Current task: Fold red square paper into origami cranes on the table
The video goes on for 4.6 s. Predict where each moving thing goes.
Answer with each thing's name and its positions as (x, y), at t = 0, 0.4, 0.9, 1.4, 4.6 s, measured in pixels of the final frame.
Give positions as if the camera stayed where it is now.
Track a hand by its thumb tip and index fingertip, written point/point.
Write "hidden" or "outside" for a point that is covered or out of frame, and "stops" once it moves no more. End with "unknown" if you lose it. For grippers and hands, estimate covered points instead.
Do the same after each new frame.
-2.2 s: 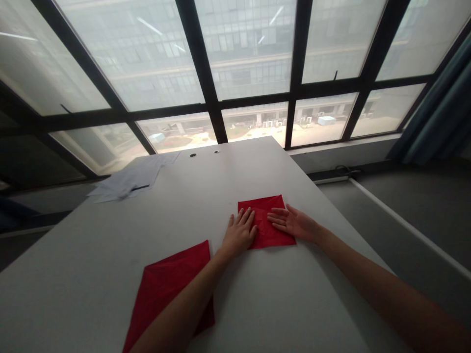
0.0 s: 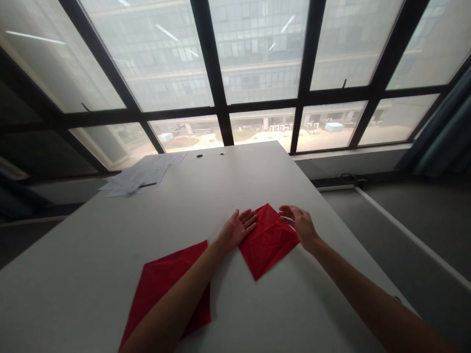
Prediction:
red square origami paper: (266, 239) (264, 236) (267, 223) (266, 223) hidden
left hand: (240, 210)/(250, 211) (236, 209)/(242, 207) (250, 216)/(258, 212) (248, 213)/(256, 211) unknown

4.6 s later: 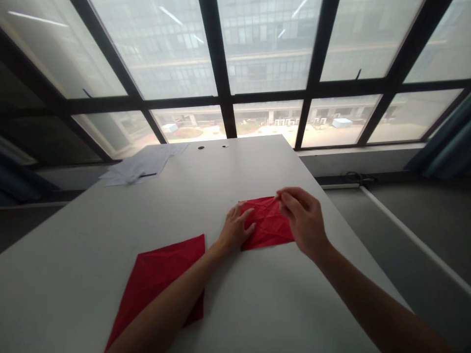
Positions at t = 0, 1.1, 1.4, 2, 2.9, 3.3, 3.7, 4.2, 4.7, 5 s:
right hand: (285, 203)/(284, 199) (288, 187)/(279, 186) (288, 189)/(280, 186) (287, 193)/(280, 189) (286, 195)/(279, 190) (287, 195)/(280, 191) (288, 195)/(282, 189) (293, 190)/(282, 188) (287, 191)/(275, 192) (280, 195)/(270, 197)

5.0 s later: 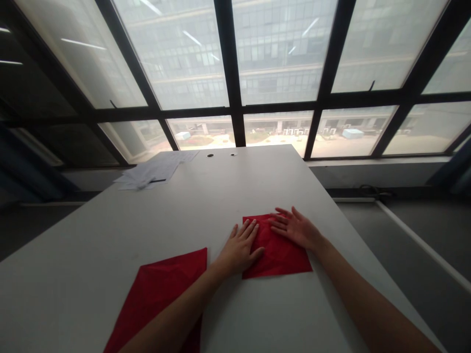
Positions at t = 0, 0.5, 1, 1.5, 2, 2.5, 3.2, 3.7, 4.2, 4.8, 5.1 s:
red square origami paper: (273, 244) (270, 243) (271, 242) (271, 242) (270, 240) (269, 233) (268, 236) (268, 235) (267, 234) (271, 230) (270, 230)
left hand: (264, 249)/(261, 224) (263, 246)/(264, 223) (264, 246)/(264, 223) (265, 246)/(266, 224) (261, 244)/(264, 224) (256, 233)/(261, 227) (251, 229)/(258, 218) (256, 235)/(258, 225) (252, 230)/(254, 230) stops
right hand: (291, 207)/(280, 209) (302, 202)/(293, 200) (288, 206)/(278, 208) (274, 229)/(268, 217) (277, 238)/(270, 228) (288, 224)/(285, 226) (283, 234)/(273, 228) (280, 236)/(275, 228) (280, 235)/(277, 232) (285, 230)/(283, 230) (285, 229)/(283, 232)

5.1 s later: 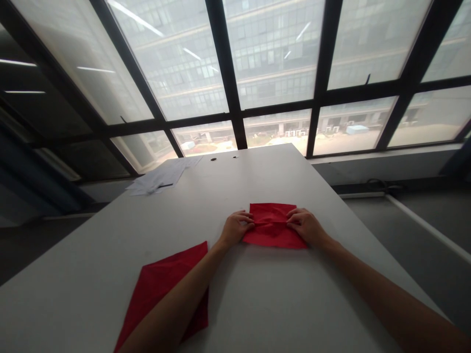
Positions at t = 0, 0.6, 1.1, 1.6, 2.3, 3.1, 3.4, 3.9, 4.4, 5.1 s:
red square origami paper: (274, 225) (274, 225) (272, 224) (270, 228) (265, 213) (268, 221) (269, 226) (268, 235) (264, 246) (260, 282)
left hand: (255, 224)/(256, 222) (255, 222)/(254, 223) (255, 223)/(255, 219) (258, 229)/(259, 229) (254, 217)/(255, 219) (255, 218)/(254, 219) (260, 219)/(256, 211) (264, 221)/(267, 224) (257, 222)/(256, 235) (233, 215)/(239, 215)
right hand: (288, 223)/(286, 225) (290, 216)/(288, 218) (290, 214)/(288, 217) (284, 218)/(281, 220) (278, 213)/(276, 213) (281, 218)/(277, 208) (275, 221)/(273, 211) (275, 225)/(273, 213) (272, 230)/(270, 224) (261, 256)/(261, 257)

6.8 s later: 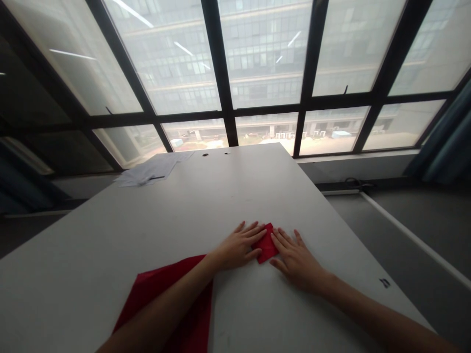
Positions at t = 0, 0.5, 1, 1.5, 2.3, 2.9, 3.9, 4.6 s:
left hand: (262, 253)/(271, 230) (264, 263)/(271, 230) (264, 260)/(271, 231) (266, 258)/(271, 229) (262, 261)/(272, 232) (269, 270)/(269, 253) (265, 254)/(267, 257) (264, 246)/(272, 240)
right hand: (270, 260)/(270, 234) (281, 250)/(269, 228) (282, 251)/(267, 234) (273, 253)/(266, 233) (277, 246)/(267, 230) (282, 241)/(273, 234) (282, 242)/(276, 240) (280, 243)/(277, 243)

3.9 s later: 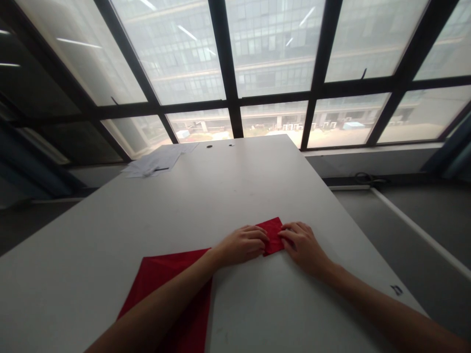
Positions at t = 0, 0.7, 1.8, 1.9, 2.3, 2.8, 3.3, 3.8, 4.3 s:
red square origami paper: (270, 236) (271, 237) (274, 232) (274, 232) (274, 232) (276, 235) (276, 241) (281, 245) (281, 245)
left hand: (265, 251)/(267, 254) (264, 243)/(273, 238) (263, 248)/(272, 229) (262, 247)/(271, 228) (262, 242)/(271, 227) (267, 256)/(278, 239) (268, 266)/(281, 253) (270, 270)/(285, 252) (272, 277)/(288, 259)
right hand: (284, 239)/(277, 237) (282, 240)/(278, 240) (289, 261)/(279, 253) (289, 263)/(279, 253) (288, 262)/(278, 253) (296, 231)/(285, 224) (293, 238)/(287, 239) (286, 238)/(280, 227) (287, 233)/(284, 227)

